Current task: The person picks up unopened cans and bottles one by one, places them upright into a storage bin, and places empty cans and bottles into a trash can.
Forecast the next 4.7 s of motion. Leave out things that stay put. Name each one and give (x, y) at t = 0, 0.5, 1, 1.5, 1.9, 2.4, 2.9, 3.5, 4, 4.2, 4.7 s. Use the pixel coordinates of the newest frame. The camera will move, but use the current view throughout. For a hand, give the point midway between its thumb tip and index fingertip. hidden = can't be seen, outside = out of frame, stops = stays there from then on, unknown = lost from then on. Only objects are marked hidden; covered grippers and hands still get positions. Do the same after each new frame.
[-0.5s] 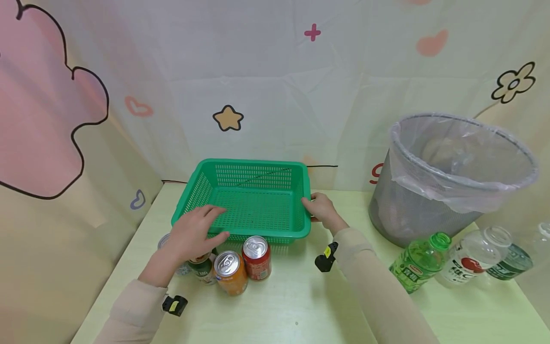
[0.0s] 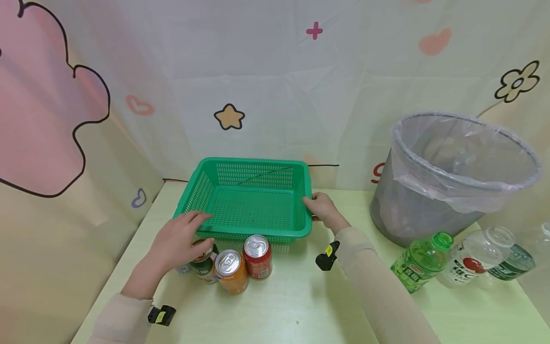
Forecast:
silver drink can: (180, 262) (180, 262) (180, 262) (180, 262) (180, 262) (180, 262) (180, 262) (187, 248) stops
left hand: (217, 224) (203, 233) (198, 237) (191, 240) (192, 240) (191, 240) (190, 241) (193, 242) (193, 242) (193, 243) (188, 243)

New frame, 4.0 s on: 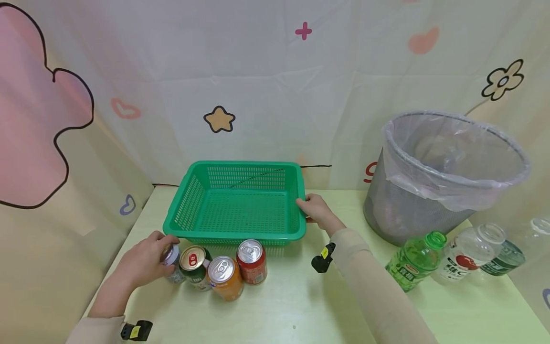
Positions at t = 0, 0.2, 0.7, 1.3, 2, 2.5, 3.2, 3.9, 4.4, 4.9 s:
silver drink can: (173, 262) (172, 262) (168, 262) (158, 253) (143, 225) (152, 207) (179, 195) (197, 198) (202, 206) (203, 208)
left hand: (185, 249) (184, 250) (180, 249) (169, 241) (155, 215) (165, 197) (191, 186) (209, 188) (214, 194) (215, 196)

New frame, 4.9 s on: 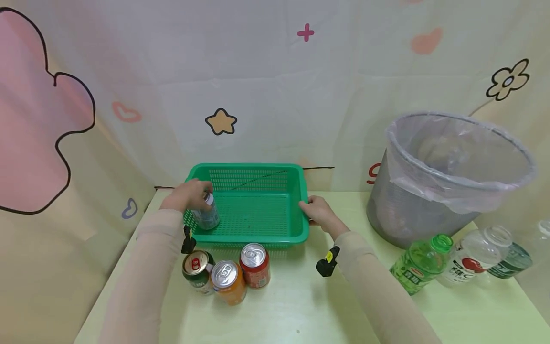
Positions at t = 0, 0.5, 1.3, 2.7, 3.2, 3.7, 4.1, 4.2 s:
silver drink can: (205, 211) (208, 206) (212, 195) (216, 189) stops
left hand: (217, 199) (220, 195) (223, 185) (225, 177) (225, 177) (223, 169) (219, 171) (217, 173)

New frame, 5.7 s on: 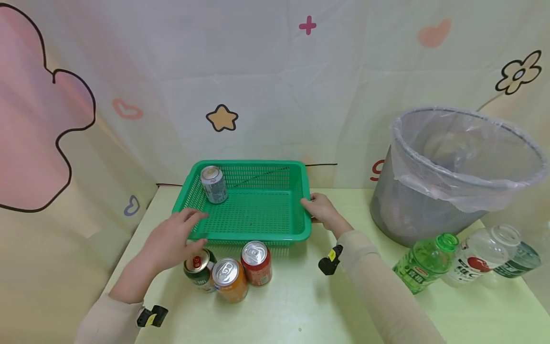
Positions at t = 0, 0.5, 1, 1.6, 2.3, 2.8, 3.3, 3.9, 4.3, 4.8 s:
left hand: (213, 225) (211, 236) (208, 244) (212, 254) (221, 261) (218, 263) (218, 264) (218, 264) (217, 264) (214, 262)

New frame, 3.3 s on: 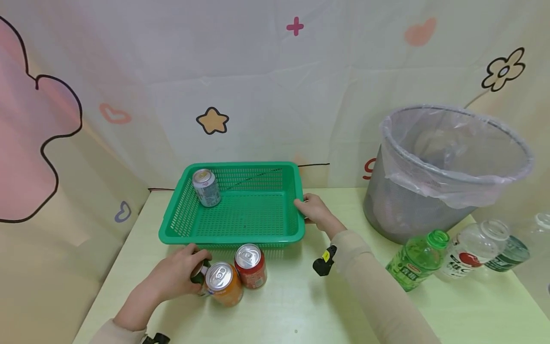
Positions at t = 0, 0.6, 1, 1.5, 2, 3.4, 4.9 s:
dark green can with gold top: (200, 274) (200, 274) (200, 274) (196, 273) (194, 270) (177, 246) (194, 208)
left hand: (212, 268) (212, 268) (211, 268) (208, 266) (203, 263) (188, 236) (205, 198)

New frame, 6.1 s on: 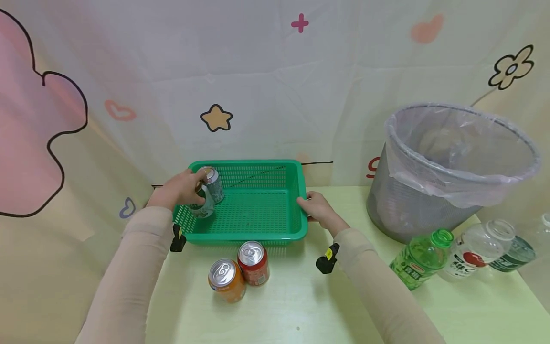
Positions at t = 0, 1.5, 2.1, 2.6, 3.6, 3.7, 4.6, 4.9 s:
left hand: (213, 191) (218, 195) (218, 195) (218, 194) (221, 182) (223, 182) (235, 196) (237, 205)

